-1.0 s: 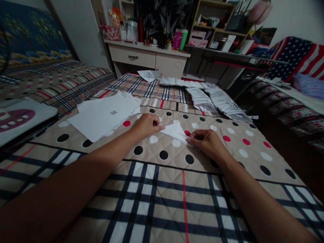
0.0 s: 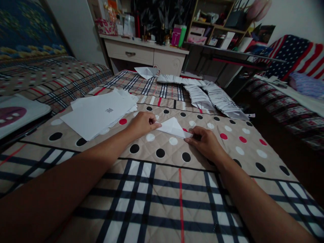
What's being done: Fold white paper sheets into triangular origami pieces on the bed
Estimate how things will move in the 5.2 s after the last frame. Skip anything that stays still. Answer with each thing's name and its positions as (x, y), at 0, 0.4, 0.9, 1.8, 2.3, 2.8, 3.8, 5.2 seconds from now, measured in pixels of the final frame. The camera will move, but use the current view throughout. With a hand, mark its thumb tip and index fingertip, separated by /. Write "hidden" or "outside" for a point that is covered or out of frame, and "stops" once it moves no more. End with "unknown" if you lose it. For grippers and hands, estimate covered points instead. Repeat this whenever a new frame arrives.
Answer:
folded white paper piece: (173, 128) (173, 128) (172, 128) (173, 123) (168, 108) (168, 110) (172, 123) (169, 136)
left hand: (160, 126)/(154, 126) (160, 126)/(154, 126) (160, 126)/(153, 126) (159, 118)/(157, 112) (155, 109)/(152, 105) (164, 112)/(169, 108) (161, 117)/(166, 116) (169, 125)/(165, 128)
right hand: (186, 138)/(189, 138) (188, 137)/(189, 140) (187, 138)/(191, 140) (182, 131)/(186, 137) (176, 121)/(176, 128) (172, 123)/(172, 133) (179, 125)/(179, 120) (180, 124)/(179, 120)

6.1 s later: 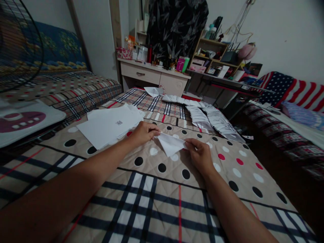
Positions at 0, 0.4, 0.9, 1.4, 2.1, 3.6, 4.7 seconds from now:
folded white paper piece: (170, 144) (164, 144) (170, 164) (172, 137) (171, 143) (176, 142) (180, 146)
left hand: (159, 133)/(161, 133) (158, 124)/(158, 127) (170, 137)/(168, 142) (160, 120)/(156, 123) (175, 138)/(173, 132) (173, 144)/(173, 120) (166, 146)/(170, 148)
right hand: (186, 143)/(182, 142) (179, 147)/(180, 154) (170, 148)/(171, 156) (178, 144)/(177, 150) (174, 147)/(175, 148) (180, 143)/(183, 134) unknown

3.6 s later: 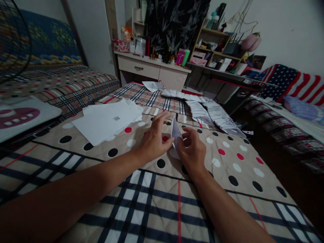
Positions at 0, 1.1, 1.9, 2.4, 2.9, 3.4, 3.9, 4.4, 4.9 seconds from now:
folded white paper piece: (176, 137) (179, 142) (173, 140) (170, 145) (171, 145) (170, 145) (169, 144) (179, 136) (175, 153)
left hand: (173, 139)/(172, 115) (165, 141)/(169, 143) (171, 132)/(170, 141) (176, 135)/(174, 137) (177, 135)/(173, 135) (173, 137)/(174, 133) (175, 133)/(174, 140) (178, 145)/(178, 149) (178, 137)/(176, 136)

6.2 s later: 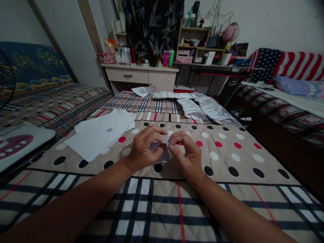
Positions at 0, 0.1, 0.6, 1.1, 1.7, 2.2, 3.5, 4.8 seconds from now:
folded white paper piece: (163, 149) (163, 150) (161, 166) (160, 163) (170, 162) (175, 161) (175, 162) (169, 150)
left hand: (162, 144)/(164, 144) (164, 146)/(164, 144) (168, 137)/(167, 141) (168, 140)/(164, 141) (171, 138)/(166, 134) (169, 137)/(174, 134) (171, 150)/(174, 151) (169, 136)/(166, 139)
right hand: (170, 145)/(171, 146) (171, 144)/(172, 146) (169, 144)/(170, 145) (172, 142)/(173, 141) (169, 142)/(169, 143) (169, 142)/(168, 139) (169, 145)/(169, 145) (167, 140)/(171, 132)

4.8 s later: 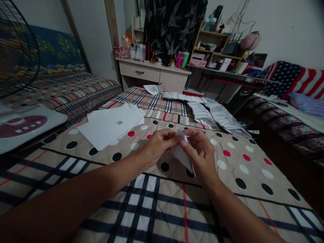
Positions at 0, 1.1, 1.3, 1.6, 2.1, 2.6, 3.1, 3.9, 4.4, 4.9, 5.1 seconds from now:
folded white paper piece: (181, 151) (178, 156) (177, 156) (176, 155) (178, 156) (176, 155) (180, 156) (179, 145) (187, 150) (179, 149) (177, 148)
left hand: (185, 137)/(179, 140) (182, 139)/(174, 145) (181, 142)/(174, 142) (178, 138)/(174, 140) (174, 128)/(177, 138) (181, 135)/(174, 140) (184, 138)/(178, 142) (184, 150)/(178, 152) (186, 166)/(183, 170) (183, 142)/(178, 142) (182, 140)/(176, 140)
right hand: (181, 141)/(184, 134) (183, 142)/(184, 144) (182, 143)/(183, 146) (181, 144)/(182, 146) (178, 141)/(182, 140) (178, 141)/(180, 146) (182, 138)/(184, 143) (189, 132)/(182, 131) (184, 140)/(183, 131) (184, 138)/(182, 136) (185, 138)/(181, 136)

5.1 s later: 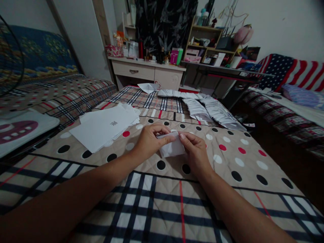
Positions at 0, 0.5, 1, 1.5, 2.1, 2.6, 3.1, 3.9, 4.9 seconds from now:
folded white paper piece: (172, 145) (174, 142) (174, 143) (173, 145) (178, 144) (176, 147) (166, 154) (172, 139) (169, 140)
left hand: (176, 137)/(171, 138) (176, 135)/(173, 137) (175, 138)/(171, 141) (179, 141)/(173, 139) (179, 144)/(172, 142) (173, 139)/(170, 126) (170, 141)/(173, 135) (172, 133)/(168, 142) (174, 140)/(170, 139)
right hand: (179, 135)/(175, 133) (180, 135)/(179, 134) (180, 136)/(178, 137) (179, 136)/(179, 138) (186, 133)/(185, 136) (182, 134)/(183, 138) (169, 145)/(174, 151) (179, 137)/(179, 141) (175, 140)/(175, 144)

